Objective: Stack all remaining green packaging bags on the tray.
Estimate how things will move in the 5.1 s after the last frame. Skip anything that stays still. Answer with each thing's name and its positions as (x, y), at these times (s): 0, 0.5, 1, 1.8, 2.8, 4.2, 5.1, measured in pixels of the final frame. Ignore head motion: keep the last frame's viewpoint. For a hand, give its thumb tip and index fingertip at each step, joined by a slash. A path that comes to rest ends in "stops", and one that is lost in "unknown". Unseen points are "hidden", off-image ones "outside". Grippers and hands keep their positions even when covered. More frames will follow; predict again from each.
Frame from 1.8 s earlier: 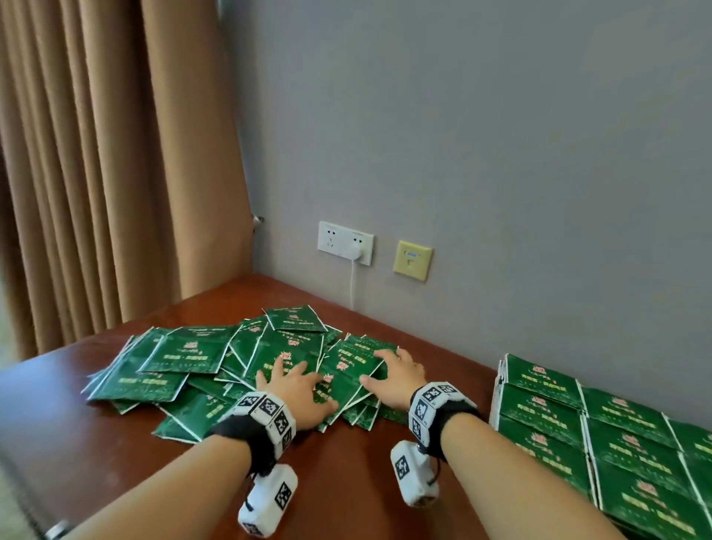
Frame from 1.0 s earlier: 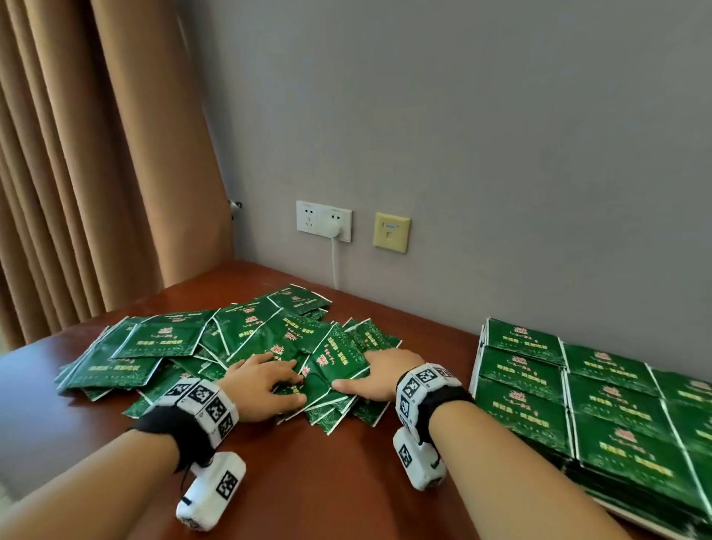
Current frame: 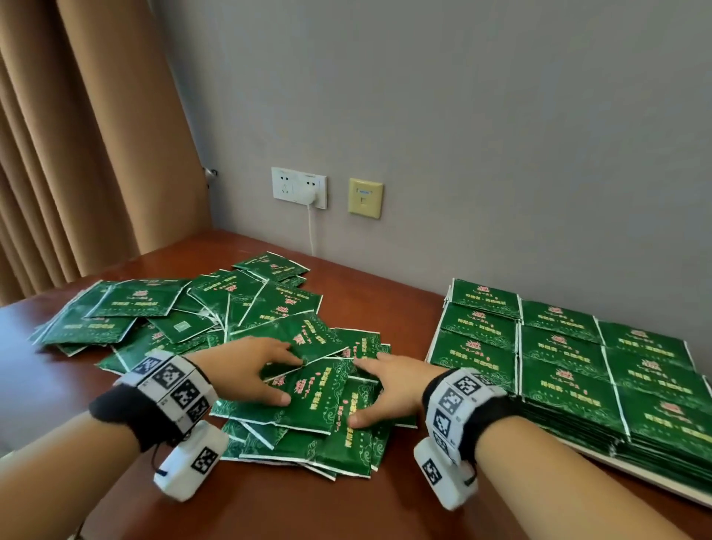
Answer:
green packaging bag: (291, 337) (327, 384) (415, 446) (402, 441) (415, 398) (477, 328) (481, 327)
green packaging bag: (358, 345) (397, 406) (491, 477) (507, 501) (583, 464) (579, 347) (559, 347)
green packaging bag: (280, 304) (318, 337) (377, 373) (364, 411) stops
green packaging bag: (298, 396) (312, 463) outside outside stops
left hand: (297, 403)/(307, 355) (303, 472)/(335, 418) (402, 534)/(424, 495) (412, 420)/(405, 408) (424, 391)/(408, 383) (469, 322)/(467, 309) (484, 339)/(483, 306)
right hand: (349, 423)/(354, 352) (386, 505)/(385, 423) outside/(480, 505) (474, 463)/(494, 458) (627, 426)/(619, 446) (595, 349)/(603, 338) (564, 365)/(583, 344)

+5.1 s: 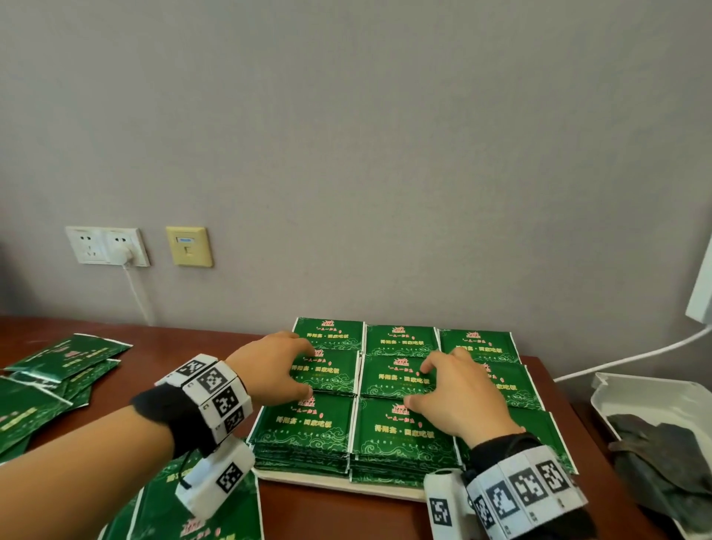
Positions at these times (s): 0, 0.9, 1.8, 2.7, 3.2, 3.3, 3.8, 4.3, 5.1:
green packaging bag: (200, 512) (215, 497) (188, 508) outside (297, 391) (308, 404) (312, 421) (314, 420) (303, 418)
green packaging bag: outside outside outside (404, 538) (418, 402) (411, 417) (393, 428) (393, 427) (403, 426)
left hand: (317, 389)/(319, 347) (185, 538)/(201, 444) (157, 472)/(143, 478) (170, 533)/(163, 524) (264, 394)/(265, 357) (281, 398)/(287, 379) (308, 452)/(291, 381) (300, 456)/(301, 402) outside/(219, 528)
right hand: (400, 396)/(419, 364) outside outside (416, 536)/(417, 527) (433, 398)/(444, 388) (419, 404)/(425, 406) (365, 471)/(397, 411) (381, 448)/(371, 409) outside

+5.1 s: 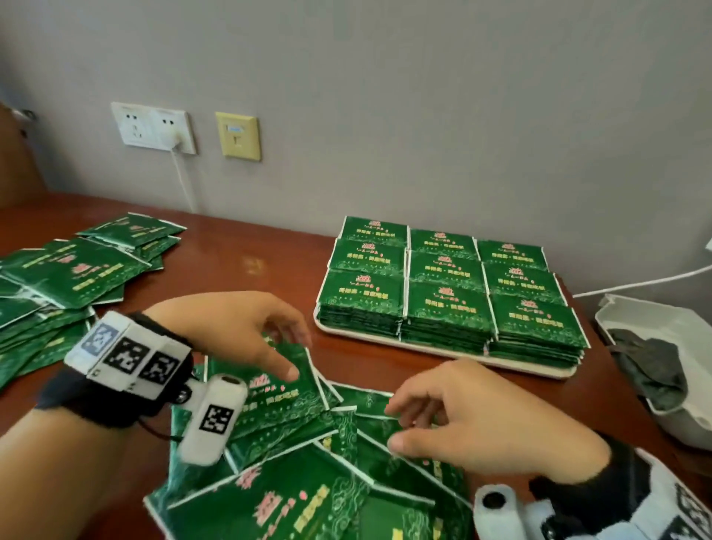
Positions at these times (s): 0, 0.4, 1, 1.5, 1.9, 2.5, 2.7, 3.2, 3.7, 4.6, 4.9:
green packaging bag: (267, 390) (266, 380) (252, 329) (273, 382) (277, 386) (304, 331) (369, 302) (503, 222) (519, 243) (527, 252) (525, 255)
green packaging bag: (276, 498) (276, 525) (395, 390) (432, 434) (427, 439) (450, 316) (484, 293) (560, 267) (535, 284) stops
left hand: (300, 378)/(312, 349) (271, 380)/(266, 332) (244, 305)/(258, 282) (280, 388)/(305, 346) (297, 398)/(320, 340) (293, 304)/(297, 278) (350, 272)/(349, 259) (466, 215)/(484, 203) (490, 238)/(497, 230) (528, 250)/(522, 239) (518, 253)/(518, 244)
right hand: (380, 444)/(379, 413) (314, 538)/(332, 462) (440, 354)/(441, 336) (425, 400)/(417, 372) (399, 454)/(386, 374) (463, 280)/(456, 246) (497, 263)/(495, 262) (588, 247)/(588, 250) (548, 291)/(562, 265) (534, 298)/(552, 270) (531, 296)/(547, 272)

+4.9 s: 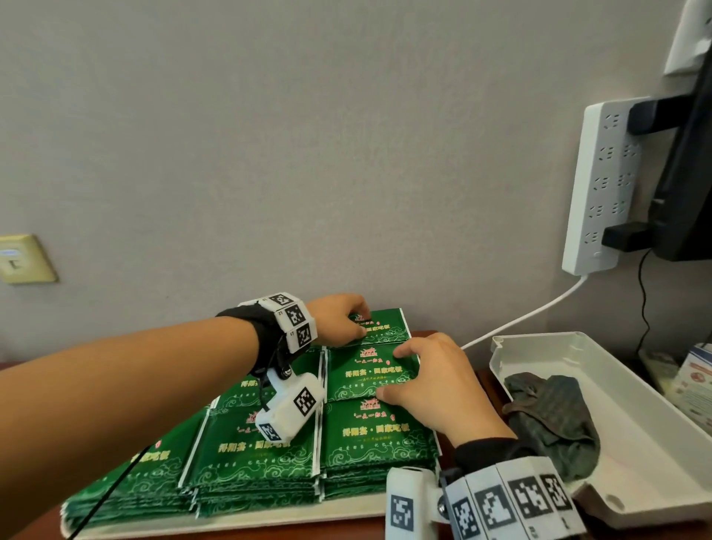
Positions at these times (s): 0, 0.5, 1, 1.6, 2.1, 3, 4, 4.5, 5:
green packaging bag: (376, 327) (358, 330) (358, 330) (358, 330) (358, 330) (358, 330) hidden hidden hidden
green packaging bag: outside outside outside outside outside outside (338, 320) (369, 324) (375, 327)
green packaging bag: hidden hidden hidden outside outside outside (377, 420) (376, 433) (372, 428)
left hand: (365, 329)/(369, 314) (331, 339)/(338, 330) outside outside outside outside (318, 317)/(323, 303) (351, 319)/(351, 309) (375, 338)/(371, 323)
right hand: (373, 390)/(394, 348) (336, 360)/(355, 334) outside outside outside outside (393, 424)/(403, 406) (376, 485)/(400, 406) (374, 471)/(400, 403)

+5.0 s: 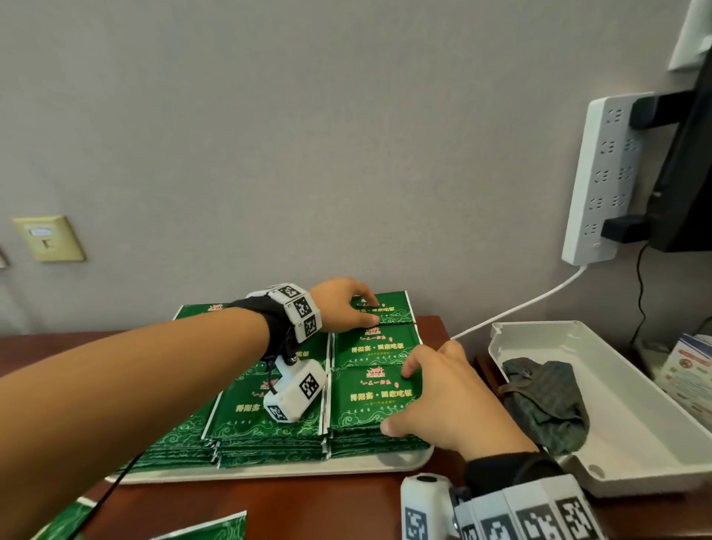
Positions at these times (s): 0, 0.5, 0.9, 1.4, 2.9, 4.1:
green packaging bag: (375, 395) (363, 405) stops
green packaging bag: outside outside outside outside outside (143, 404)
green packaging bag: outside outside outside outside outside (206, 303)
left hand: (380, 318)/(377, 305) (350, 329)/(353, 318) (115, 531)/(106, 529) outside/(56, 478) outside (132, 388)/(131, 384)
right hand: (377, 432)/(401, 374) (299, 415)/(329, 373) outside outside (163, 493)/(183, 458) (226, 294)/(226, 279)

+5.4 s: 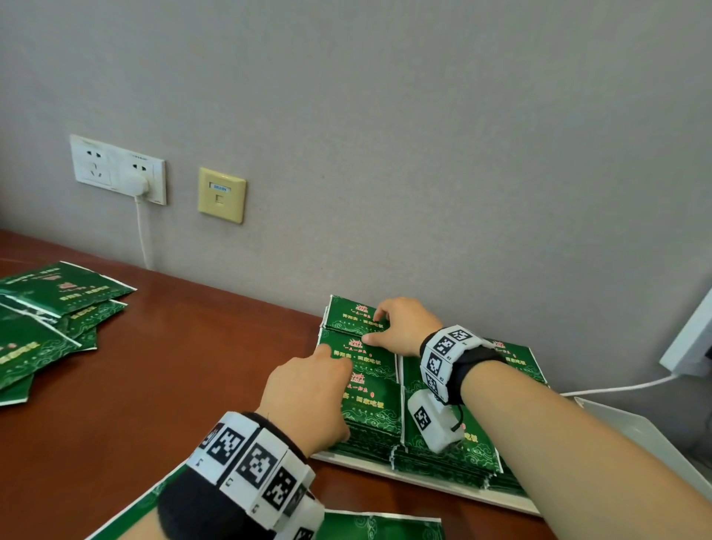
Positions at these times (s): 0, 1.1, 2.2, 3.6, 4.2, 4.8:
green packaging bag: (356, 317) (372, 333) (372, 333) hidden hidden hidden
green packaging bag: outside outside outside (425, 316) (449, 333) (451, 342)
green packaging bag: outside outside outside (501, 353) (458, 372) (443, 374)
left hand: (343, 432)/(340, 386) outside outside/(365, 501) (406, 312)/(416, 299) (436, 330)/(434, 318) (449, 343)/(444, 329)
right hand: (362, 337)/(374, 320) outside outside (511, 367)/(523, 349) (468, 376)/(473, 364) (455, 389)/(459, 372)

